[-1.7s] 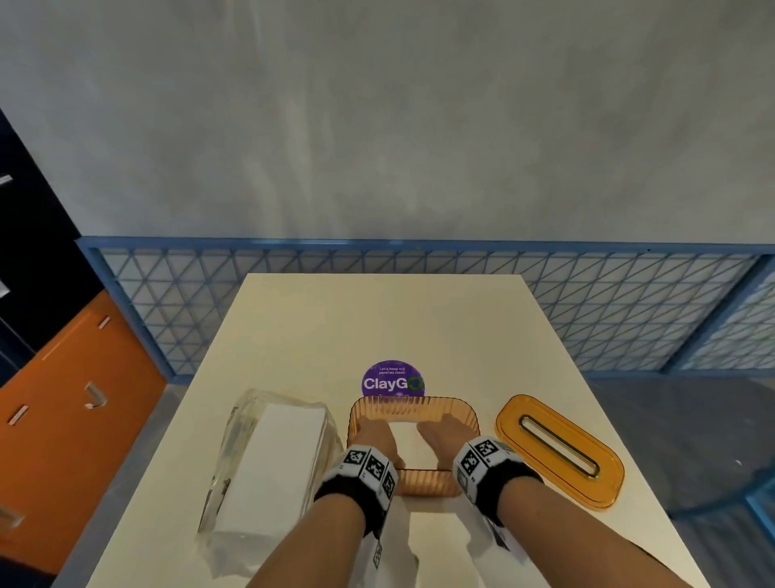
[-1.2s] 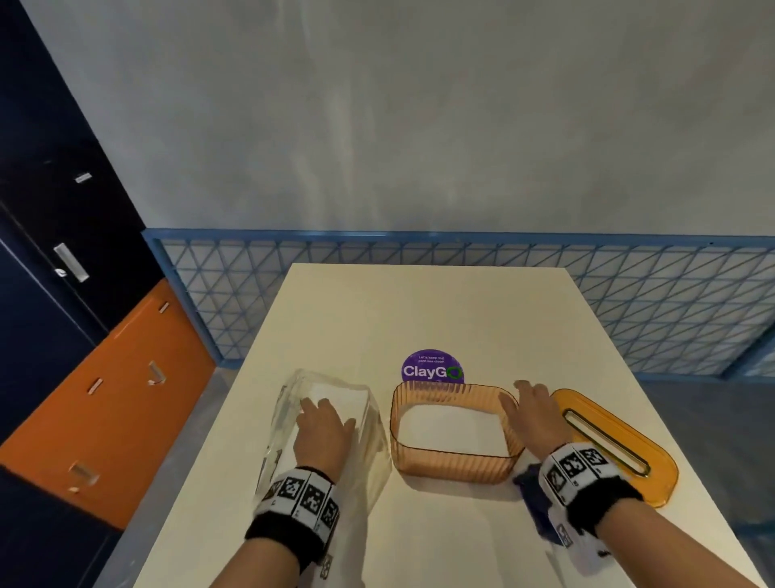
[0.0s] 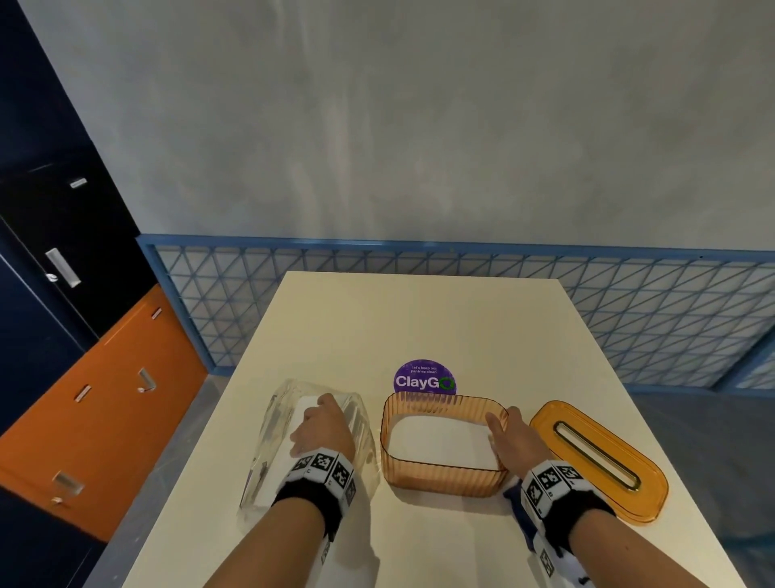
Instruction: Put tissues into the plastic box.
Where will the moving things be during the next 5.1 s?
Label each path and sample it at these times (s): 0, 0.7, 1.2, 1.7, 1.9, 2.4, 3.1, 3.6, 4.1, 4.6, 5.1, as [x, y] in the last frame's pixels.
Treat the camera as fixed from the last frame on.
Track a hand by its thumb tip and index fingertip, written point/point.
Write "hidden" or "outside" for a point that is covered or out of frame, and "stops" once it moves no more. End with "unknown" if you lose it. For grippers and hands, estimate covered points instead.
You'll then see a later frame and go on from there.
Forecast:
stack of white tissues: [308, 418] [312, 398] [342, 403] [315, 408] [312, 413] [315, 414] [315, 443] [364, 408] [445, 432] [448, 439] [444, 443]
left hand: [334, 439]/[321, 407] [326, 434]/[322, 419] [322, 444]/[324, 413] [263, 414]/[248, 383] [269, 416]/[270, 389] [272, 407]/[270, 391] [266, 468]/[264, 446] [307, 390]/[301, 399] [390, 412]/[394, 411] [414, 431]/[421, 411] [431, 443]/[427, 426]
right hand: [489, 412]/[503, 414] [428, 364]/[431, 365] [340, 390]/[344, 371] [341, 401]/[347, 334] [346, 407]/[359, 330] [337, 412]/[332, 393] [348, 448]/[348, 418] [395, 383]/[395, 378] [490, 418]/[488, 412] [477, 420]/[464, 397] [471, 442]/[465, 434]

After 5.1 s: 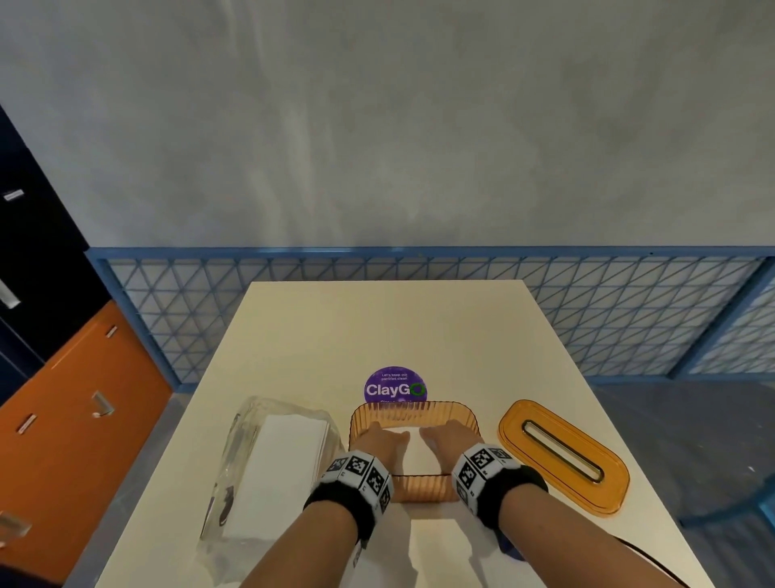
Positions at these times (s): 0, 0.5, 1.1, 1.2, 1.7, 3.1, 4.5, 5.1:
stack of white tissues: hidden hidden [287, 439] [288, 439] [285, 421] [389, 410] [414, 452] [411, 454]
left hand: [402, 452]/[398, 435] [315, 457]/[282, 452] [311, 445]/[283, 455] [308, 447]/[284, 456] [268, 451]/[274, 438] [337, 401]/[308, 382] [381, 452]/[400, 432] [329, 419]/[321, 408]
right hand: [442, 448]/[436, 440] [456, 417]/[472, 399] [455, 421]/[469, 410] [455, 421]/[469, 410] [452, 425]/[469, 412] [439, 407]/[433, 409] [433, 448]/[429, 425] [460, 404]/[455, 386]

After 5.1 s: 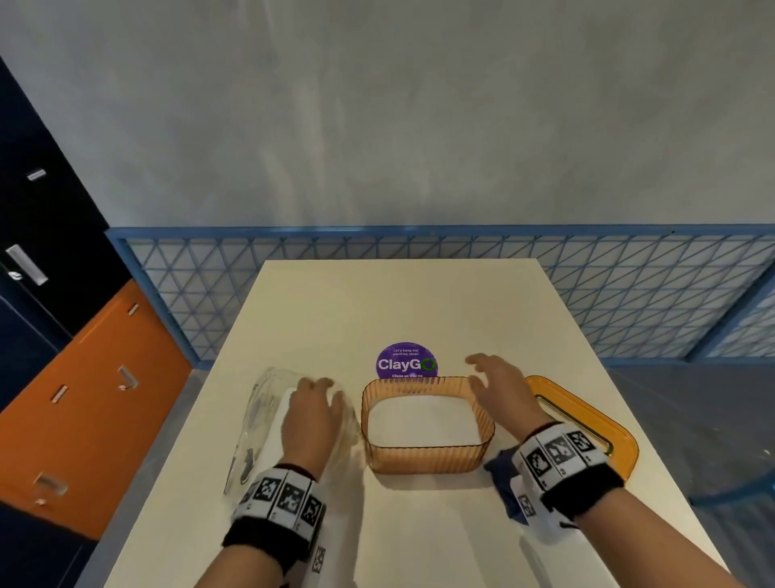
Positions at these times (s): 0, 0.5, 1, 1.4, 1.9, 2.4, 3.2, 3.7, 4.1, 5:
stack of white tissues: hidden [305, 411] [300, 408] [306, 408] [304, 382] [394, 375] [413, 393] [426, 418] [420, 425] [421, 429]
left hand: [342, 388]/[334, 379] [332, 428]/[317, 418] [314, 419]/[315, 415] [321, 431]/[314, 414] [284, 401]/[290, 396] [398, 414]/[391, 369] [364, 385]/[354, 354] [373, 404]/[378, 360] [383, 422]/[402, 408] [332, 434]/[306, 422]
right hand: [470, 376]/[465, 359] [478, 388]/[475, 379] [479, 390]/[474, 380] [480, 391]/[476, 380] [474, 386]/[477, 378] [394, 368]/[384, 358] [452, 381]/[456, 383] [468, 405]/[468, 396] [442, 422]/[432, 412] [476, 393]/[482, 384]

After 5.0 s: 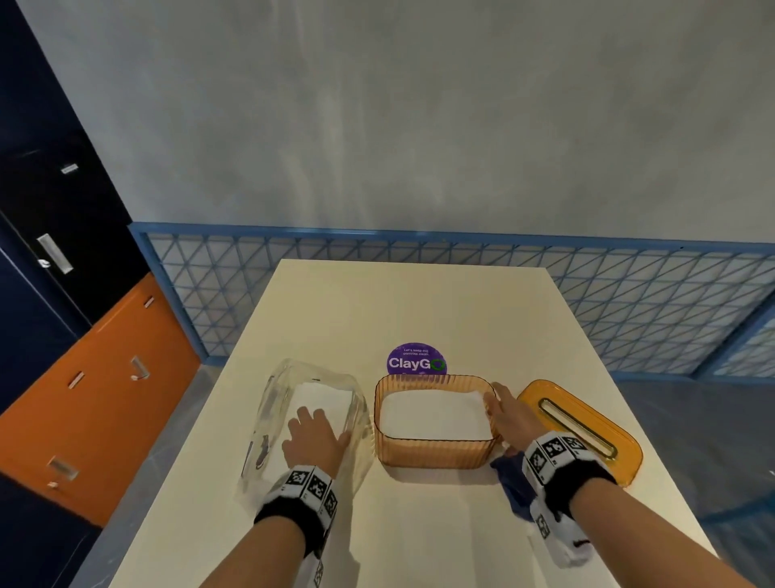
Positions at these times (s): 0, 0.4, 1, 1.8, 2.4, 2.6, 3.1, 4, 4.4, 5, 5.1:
stack of white tissues: hidden [319, 400] [316, 393] [420, 358] [430, 363] [432, 385] [439, 410] [434, 416] stops
left hand: [345, 425]/[320, 413] [328, 419]/[325, 417] [319, 410]/[318, 410] [410, 403]/[406, 366] [372, 362]/[368, 352] [383, 375]/[373, 352] [390, 393]/[394, 361] [395, 405]/[409, 387] [344, 427]/[319, 422] [334, 424]/[322, 421] [329, 436]/[324, 421]
right hand: [486, 392]/[491, 384] [490, 393]/[487, 404] [489, 393]/[487, 406] [417, 358]/[410, 357] [462, 360]/[455, 358] [470, 386]/[468, 388] [484, 390]/[480, 381] [465, 411]/[456, 396] [491, 388]/[489, 392] [498, 398]/[501, 388] [495, 399]/[497, 390]

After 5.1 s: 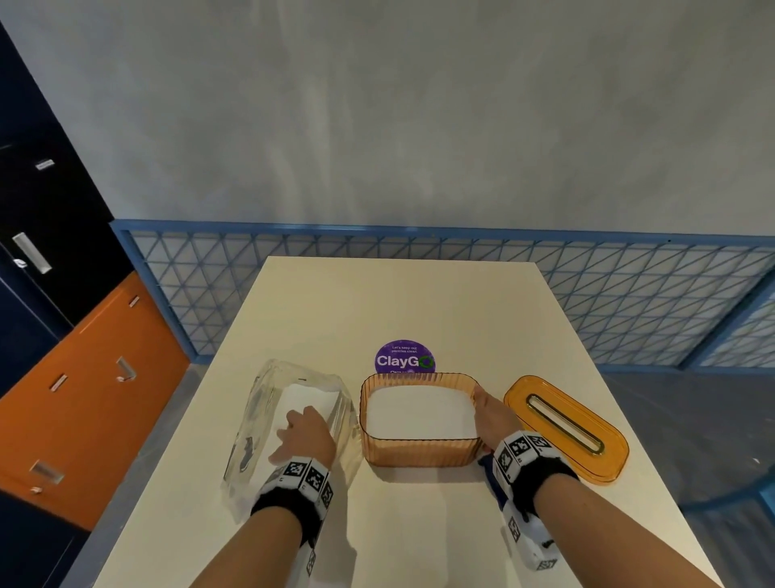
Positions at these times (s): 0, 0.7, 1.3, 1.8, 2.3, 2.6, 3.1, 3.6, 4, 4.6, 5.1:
stack of white tissues: [304, 404] [314, 369] [421, 366] [443, 343] [447, 374] [453, 371] [445, 385] [440, 390] [433, 399] [446, 398] [446, 398]
left hand: [315, 436]/[310, 421] [292, 383]/[304, 370] [366, 356]/[350, 335] [371, 342]/[382, 341] [383, 386]/[387, 375] [387, 387]/[394, 378] [375, 391]/[367, 373] [400, 417]/[417, 389] [378, 415]/[404, 388] [340, 430]/[309, 419] [325, 434]/[316, 422]
right hand: [483, 396]/[485, 386] [443, 344]/[434, 360] [441, 342]/[434, 326] [450, 344]/[463, 314] [456, 395]/[464, 357] [458, 386]/[462, 364] [466, 392]/[465, 380] [436, 412]/[420, 379] [454, 418]/[435, 395] [475, 383]/[469, 383] [478, 386]/[472, 392]

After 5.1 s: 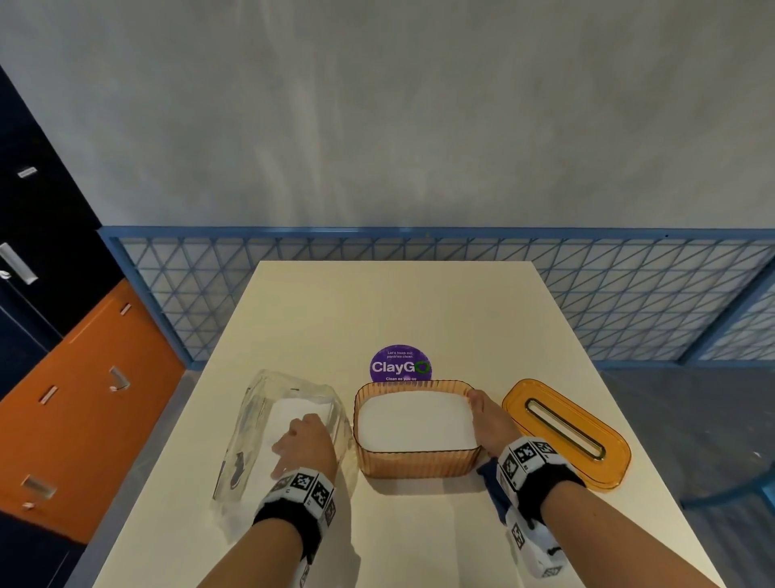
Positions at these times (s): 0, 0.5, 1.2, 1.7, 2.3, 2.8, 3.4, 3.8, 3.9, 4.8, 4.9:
stack of white tissues: [298, 412] [292, 406] [391, 367] [412, 379] [415, 379] [418, 394] [418, 395] [421, 388] [423, 379] [400, 351] [406, 354]
left hand: [319, 446]/[310, 433] [292, 432]/[290, 427] [405, 426]/[401, 373] [359, 357]/[364, 342] [372, 367]/[371, 358] [372, 389]/[367, 369] [371, 394]/[367, 368] [390, 367]/[373, 340] [415, 373]/[405, 339] [400, 340]/[402, 340] [390, 346]/[394, 341]
right hand: [475, 393]/[469, 398] [474, 392]/[468, 400] [419, 354]/[405, 337] [443, 360]/[434, 346] [450, 376]/[454, 329] [453, 392]/[454, 372] [457, 389]/[460, 370] [460, 366]/[453, 355] [447, 355]/[435, 348] [436, 387]/[433, 376] [446, 378]/[442, 367]

